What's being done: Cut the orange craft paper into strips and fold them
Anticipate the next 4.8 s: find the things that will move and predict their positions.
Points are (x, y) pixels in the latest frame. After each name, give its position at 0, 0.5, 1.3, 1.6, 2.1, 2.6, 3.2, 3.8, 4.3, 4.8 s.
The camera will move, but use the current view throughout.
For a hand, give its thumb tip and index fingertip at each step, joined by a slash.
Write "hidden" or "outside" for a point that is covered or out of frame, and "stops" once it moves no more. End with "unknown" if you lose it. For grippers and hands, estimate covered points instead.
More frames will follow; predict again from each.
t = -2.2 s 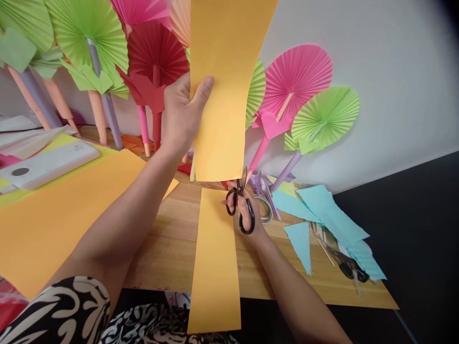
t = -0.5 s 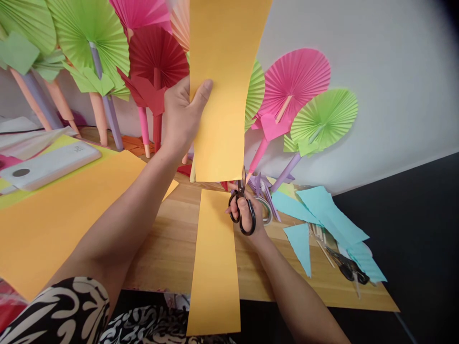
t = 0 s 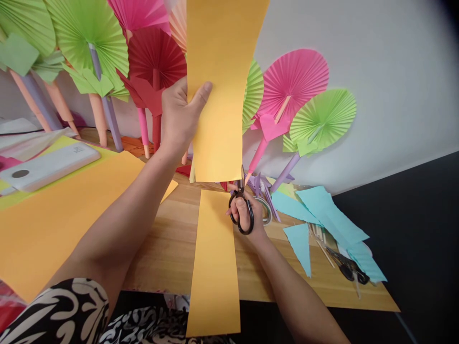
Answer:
orange paper strip: (219, 92) (222, 93) (228, 95) (232, 97) stops
left hand: (219, 87)/(214, 79) (222, 88)/(217, 81) (229, 94)/(222, 91) (229, 97)/(225, 95) stops
right hand: (236, 196)/(226, 185) (239, 197)/(224, 185) (239, 197)/(228, 198) (240, 196)/(231, 202) (240, 195)/(233, 203) (239, 195)/(234, 207) (240, 195)/(235, 207) (240, 194)/(237, 209) (240, 195)/(238, 208) (243, 196)/(234, 204)

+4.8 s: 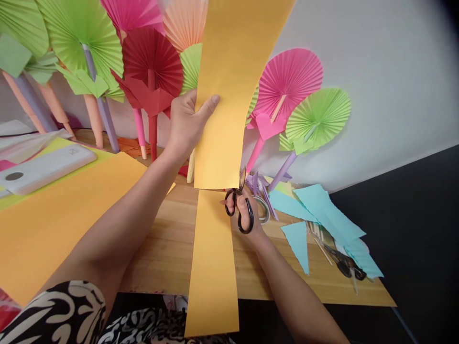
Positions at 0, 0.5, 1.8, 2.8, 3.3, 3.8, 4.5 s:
orange paper strip: (227, 96) (232, 98) (238, 105) stops
left hand: (223, 98)/(220, 95) (226, 100)/(223, 99) (234, 111)/(230, 109) stops

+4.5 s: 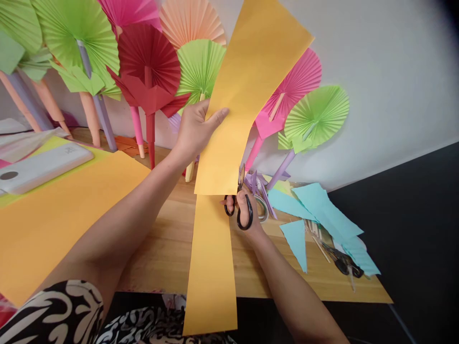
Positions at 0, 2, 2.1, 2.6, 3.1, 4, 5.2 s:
orange paper strip: (237, 104) (241, 107) (243, 108) (244, 109) stops
left hand: (231, 109)/(226, 110) (234, 113)/(225, 116) (235, 115)/(228, 119) (237, 116)/(229, 118) (240, 116)/(229, 122) stops

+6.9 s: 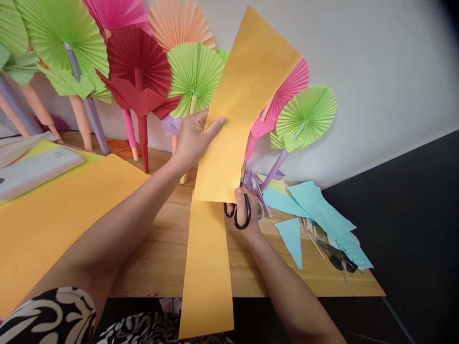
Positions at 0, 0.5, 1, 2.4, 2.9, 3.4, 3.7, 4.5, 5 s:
orange paper strip: (234, 113) (233, 112) (232, 113) (233, 112) (234, 115) (233, 116) (232, 123) (232, 127) (236, 130)
left hand: (230, 118)/(218, 125) (229, 117)/(218, 127) (230, 120)/(220, 122) (228, 118)/(222, 122) (230, 121)/(222, 126) (230, 121)/(223, 117) (237, 130)/(231, 121) (235, 129)/(231, 116) (240, 134)/(236, 120)

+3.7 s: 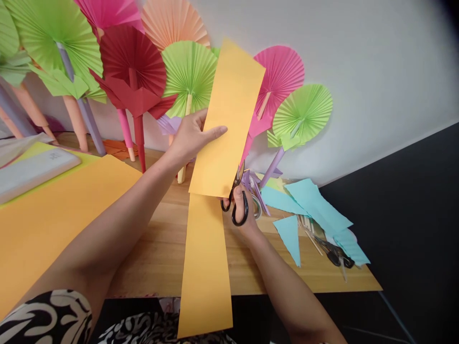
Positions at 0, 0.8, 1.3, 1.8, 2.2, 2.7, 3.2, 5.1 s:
orange paper strip: (227, 121) (228, 126) (232, 129) (233, 138) (232, 138) (225, 136) (229, 126) (233, 127)
black-handled scissors: (236, 191) (239, 190) (240, 189) (245, 188) stops
left hand: (232, 128)/(227, 120) (231, 127)/(227, 114) (236, 132)/(232, 118) (238, 143)/(234, 131) (237, 144)/(232, 133) (226, 127)/(224, 122) (225, 121)/(222, 127) (233, 126)/(225, 134)
right hand: (237, 185)/(228, 198) (240, 184)/(230, 198) (241, 184)/(230, 198) (245, 183)/(233, 190) (245, 182)/(236, 192) (239, 183)/(233, 195) (239, 183)/(227, 188) (242, 182)/(243, 198)

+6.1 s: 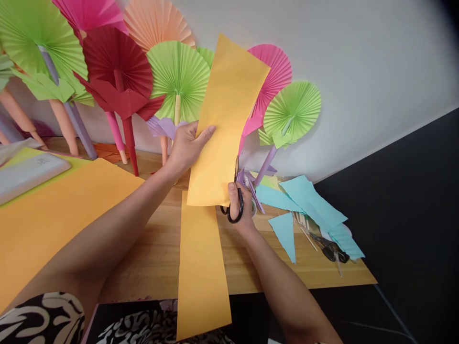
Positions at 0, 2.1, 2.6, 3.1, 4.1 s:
orange paper strip: (220, 127) (219, 138) (219, 140) hidden hidden
right hand: (231, 182)/(230, 197) (230, 181)/(219, 191) (232, 183)/(223, 193) (233, 183)/(222, 190) (233, 182)/(231, 196)

